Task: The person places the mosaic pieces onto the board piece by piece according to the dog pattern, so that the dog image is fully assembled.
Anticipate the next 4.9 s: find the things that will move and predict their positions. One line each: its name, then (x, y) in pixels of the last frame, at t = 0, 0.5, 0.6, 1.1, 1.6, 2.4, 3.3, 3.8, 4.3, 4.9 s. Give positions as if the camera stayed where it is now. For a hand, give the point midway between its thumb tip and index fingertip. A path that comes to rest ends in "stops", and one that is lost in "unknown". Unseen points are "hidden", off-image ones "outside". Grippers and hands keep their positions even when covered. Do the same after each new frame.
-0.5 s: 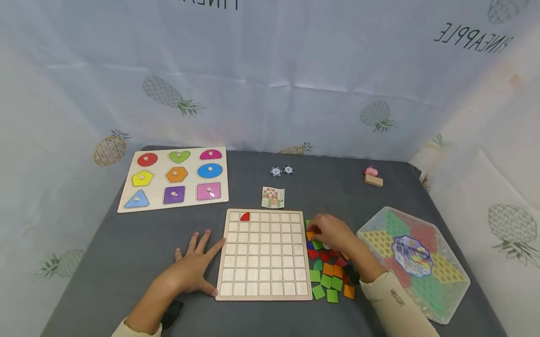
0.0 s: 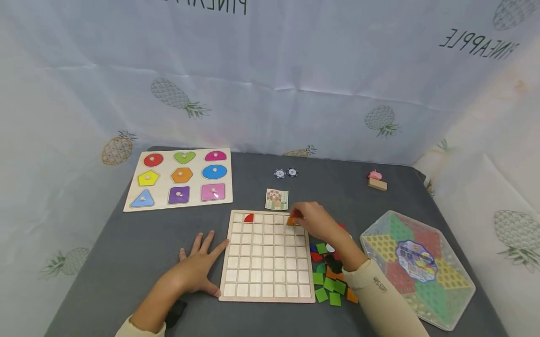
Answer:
orange square tile: (292, 220) (259, 219) stops
red quarter-circle tile: (340, 227) (340, 227) (340, 227) (340, 227) (337, 224) (315, 212) (268, 220) stops
right hand: (291, 223) (257, 217) (257, 218) (267, 221) (336, 227) (312, 218) (265, 221) (271, 224) (313, 223) (322, 235)

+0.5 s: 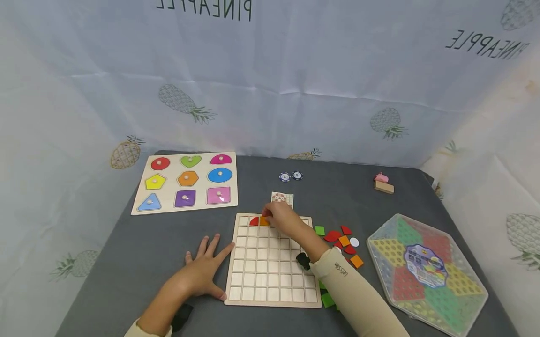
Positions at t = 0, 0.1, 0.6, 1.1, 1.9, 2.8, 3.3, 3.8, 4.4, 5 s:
red quarter-circle tile: (346, 230) (346, 230) (346, 230) (343, 227) (320, 215) (273, 223) stops
red quarter-circle tile: (331, 238) (331, 238) (331, 238) (331, 238) (331, 238) (331, 238) (331, 238) (331, 238) (329, 235) (315, 224)
right hand: (262, 220) (262, 221) (272, 224) (342, 230) (318, 222) (270, 224) (276, 227) (319, 226) (327, 239) (312, 228)

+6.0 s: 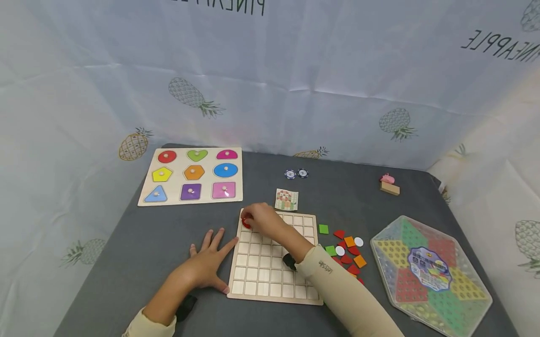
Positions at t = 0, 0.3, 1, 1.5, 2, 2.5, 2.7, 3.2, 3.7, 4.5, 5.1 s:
green square tile: (324, 228) (324, 228) (324, 228) (324, 228) (324, 228) (324, 228) (324, 228) (324, 228) (320, 226) (314, 222) (244, 239)
right hand: (241, 222) (242, 225) (243, 230) (244, 228) (241, 222) (245, 224) (246, 226) (248, 227) (294, 222) (313, 227) (245, 243)

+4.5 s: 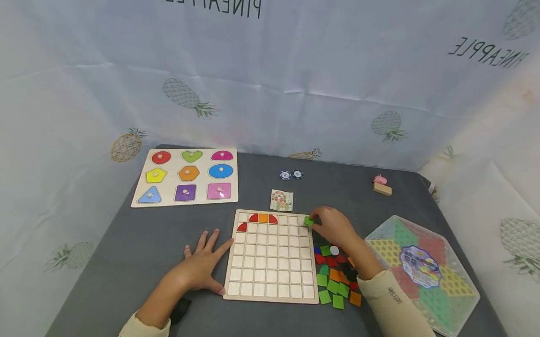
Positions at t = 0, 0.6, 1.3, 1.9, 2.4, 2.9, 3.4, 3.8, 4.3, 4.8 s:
green square tile: (309, 222) (239, 240) stops
red quarter-circle tile: (334, 233) (334, 233) (334, 233) (334, 233) (334, 235) (327, 231) (262, 242) (237, 248) stops
right hand: (308, 227) (240, 243) (240, 241) (291, 234) (333, 239) (325, 236) (261, 246) (237, 249) stops

